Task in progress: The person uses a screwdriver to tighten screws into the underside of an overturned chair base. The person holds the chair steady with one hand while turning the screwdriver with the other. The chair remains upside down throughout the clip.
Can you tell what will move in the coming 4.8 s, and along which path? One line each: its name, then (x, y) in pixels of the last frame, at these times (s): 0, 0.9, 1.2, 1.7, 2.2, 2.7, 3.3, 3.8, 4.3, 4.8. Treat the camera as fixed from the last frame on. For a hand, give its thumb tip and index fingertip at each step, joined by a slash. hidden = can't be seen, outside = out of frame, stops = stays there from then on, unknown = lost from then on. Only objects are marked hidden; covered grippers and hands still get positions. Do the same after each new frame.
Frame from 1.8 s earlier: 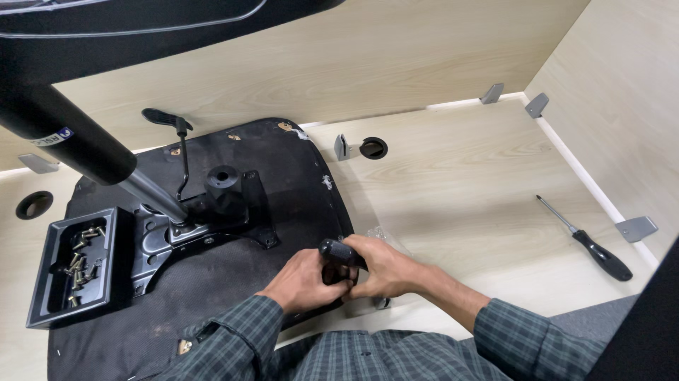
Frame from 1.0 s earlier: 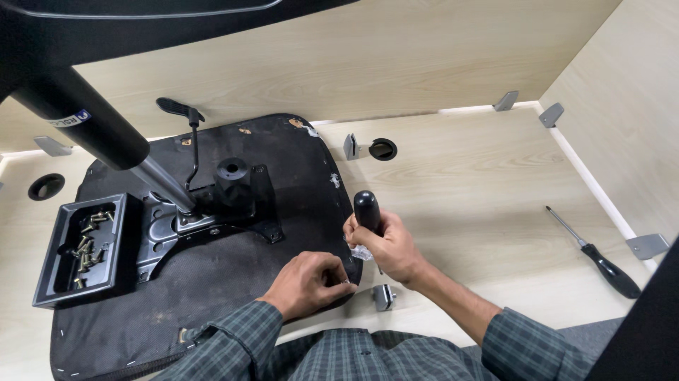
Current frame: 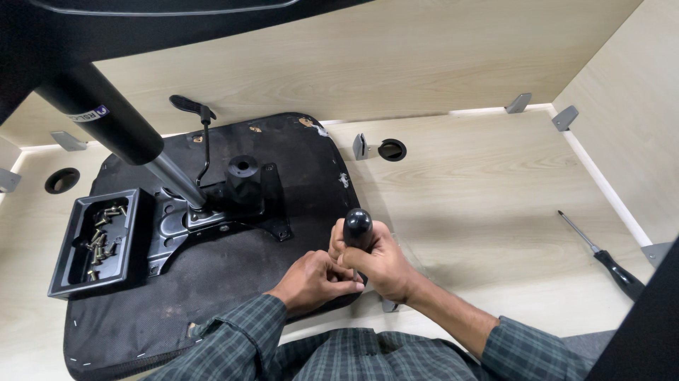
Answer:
black-handled screwdriver: (358, 236) (372, 242) (342, 243) (340, 251) (346, 245) (344, 240) (355, 244) (337, 238) (361, 231) (374, 245)
left hand: (361, 289)/(356, 288) (361, 291)/(356, 283) (361, 289)/(348, 275) (358, 293)/(358, 259) (357, 297)/(353, 286) (360, 295)/(352, 288) (358, 297)/(353, 286) (365, 293)/(363, 252) (362, 291)/(351, 282) (353, 292)/(342, 283)
right hand: (343, 256)/(345, 255) (337, 255)/(355, 272) (315, 267)/(326, 257) (340, 273)/(333, 265) (341, 275)/(336, 236) (338, 267)/(335, 248) (343, 271)/(333, 246) (339, 265)/(333, 246) (354, 252)/(344, 237) (342, 272)/(343, 242)

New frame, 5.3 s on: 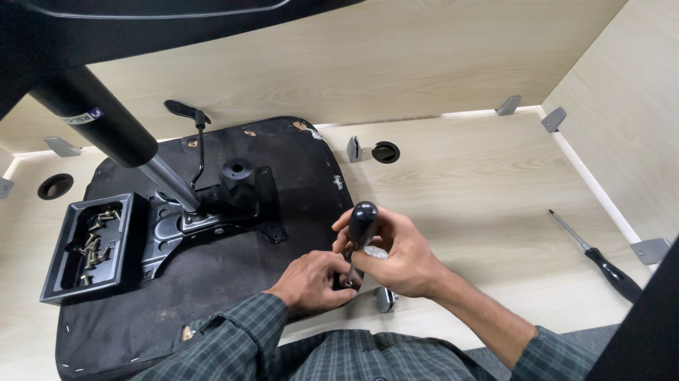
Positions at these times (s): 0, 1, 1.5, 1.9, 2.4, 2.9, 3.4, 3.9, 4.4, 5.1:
black-handled screwdriver: (360, 232) (373, 239) (356, 240) (342, 240) (345, 246) (349, 247) (361, 249) stops
left hand: (351, 296)/(351, 289) (352, 289)/(349, 287) (348, 292)/(344, 288) (353, 284)/(344, 278) (356, 283)/(348, 276) (351, 286)/(343, 281) (346, 289)/(346, 281) (350, 286)/(353, 280) (353, 284)/(355, 277) (354, 281)/(348, 280)
right hand: (352, 257)/(338, 232) (342, 261)/(339, 244) (334, 270)/(332, 246) (342, 265)/(333, 250) (340, 269)/(337, 235) (349, 276)/(348, 262) (345, 282)/(360, 267) (351, 284)/(360, 263) (356, 279)/(360, 265) (351, 282)/(357, 268)

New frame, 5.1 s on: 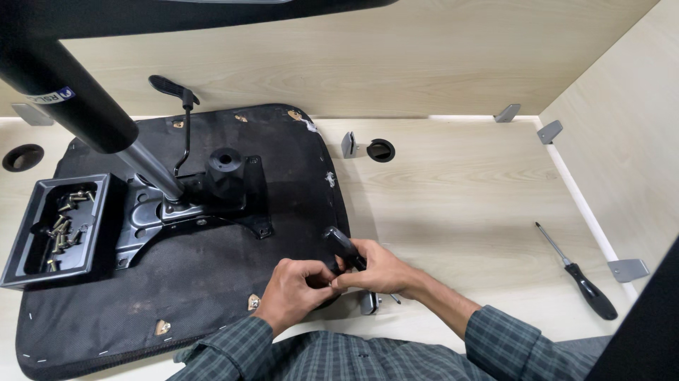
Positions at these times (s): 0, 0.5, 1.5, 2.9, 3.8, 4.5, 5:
black-handled screwdriver: (351, 255) (353, 253) (350, 251) (319, 265) (343, 243) (286, 274) (255, 291)
small metal screw: (332, 279) (330, 275) (312, 260) (271, 249) hidden hidden hidden
small metal screw: hidden hidden hidden hidden (319, 309) (284, 314) (266, 328)
left hand: (341, 286)/(334, 283) (334, 276)/(328, 273) (310, 265)/(312, 257) (261, 249)/(276, 244) (147, 226)/(144, 211) (284, 324)/(282, 305) (274, 325)/(268, 317)
right hand: (337, 287)/(344, 272) (335, 277)/(339, 268) (319, 260)/(332, 260) (288, 255)/(303, 247) (317, 219)/(321, 226) (260, 253)/(275, 280) (220, 292)/(249, 310)

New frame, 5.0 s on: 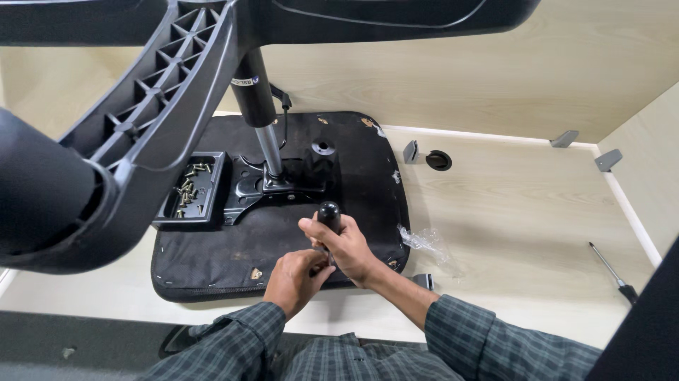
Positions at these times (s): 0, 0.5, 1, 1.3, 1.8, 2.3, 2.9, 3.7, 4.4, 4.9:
black-handled screwdriver: (329, 225) (328, 219) (316, 229) (317, 221) (310, 224) (301, 235) (282, 237) (293, 228) (282, 233) (289, 231)
small metal screw: (330, 264) (319, 259) (316, 258) (314, 259) (307, 264) (308, 264) (303, 266) (302, 267) hidden hidden
left hand: (331, 269)/(325, 264) (318, 264)/(316, 258) (315, 263)/(312, 258) (315, 265)/(312, 255) (309, 269)/(305, 264) (309, 270)/(306, 264) (309, 268)/(305, 265) (304, 272)/(305, 263) (305, 270)/(302, 267) (302, 272)/(298, 273)
right hand: (305, 224)/(323, 242) (307, 213)/(309, 217) (306, 211)/(305, 224) (313, 187)/(309, 209) (303, 191)/(301, 211) (287, 206)/(296, 230) (257, 207)/(256, 225) (254, 216)/(281, 224) (267, 247)/(281, 224) (280, 249)/(274, 225)

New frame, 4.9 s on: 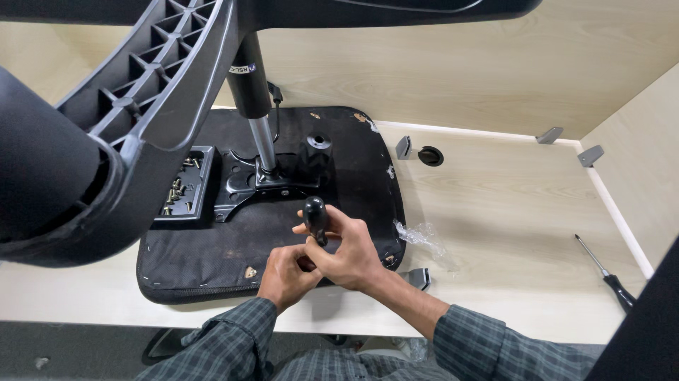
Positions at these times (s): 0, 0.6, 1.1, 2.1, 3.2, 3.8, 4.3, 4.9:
black-handled screwdriver: (316, 223) (318, 228) (325, 226) (355, 242) stops
right hand: (307, 241)/(302, 216) (310, 244)/(313, 230) (315, 241)/(312, 222) (336, 247)/(340, 252) stops

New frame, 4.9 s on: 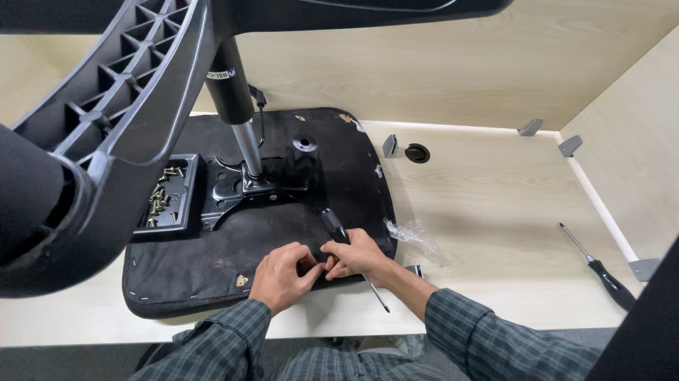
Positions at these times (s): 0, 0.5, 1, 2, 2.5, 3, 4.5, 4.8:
black-handled screwdriver: (344, 242) (344, 243) (346, 244) (342, 204) (321, 221) (307, 234) (339, 236) (350, 251)
right hand: (326, 245)/(331, 254) (325, 246)/(331, 255) (325, 246)/(331, 255) (320, 188)/(330, 208) (293, 215)/(312, 239) (274, 239)/(299, 259) (317, 246)/(328, 247) (327, 252)/(339, 256)

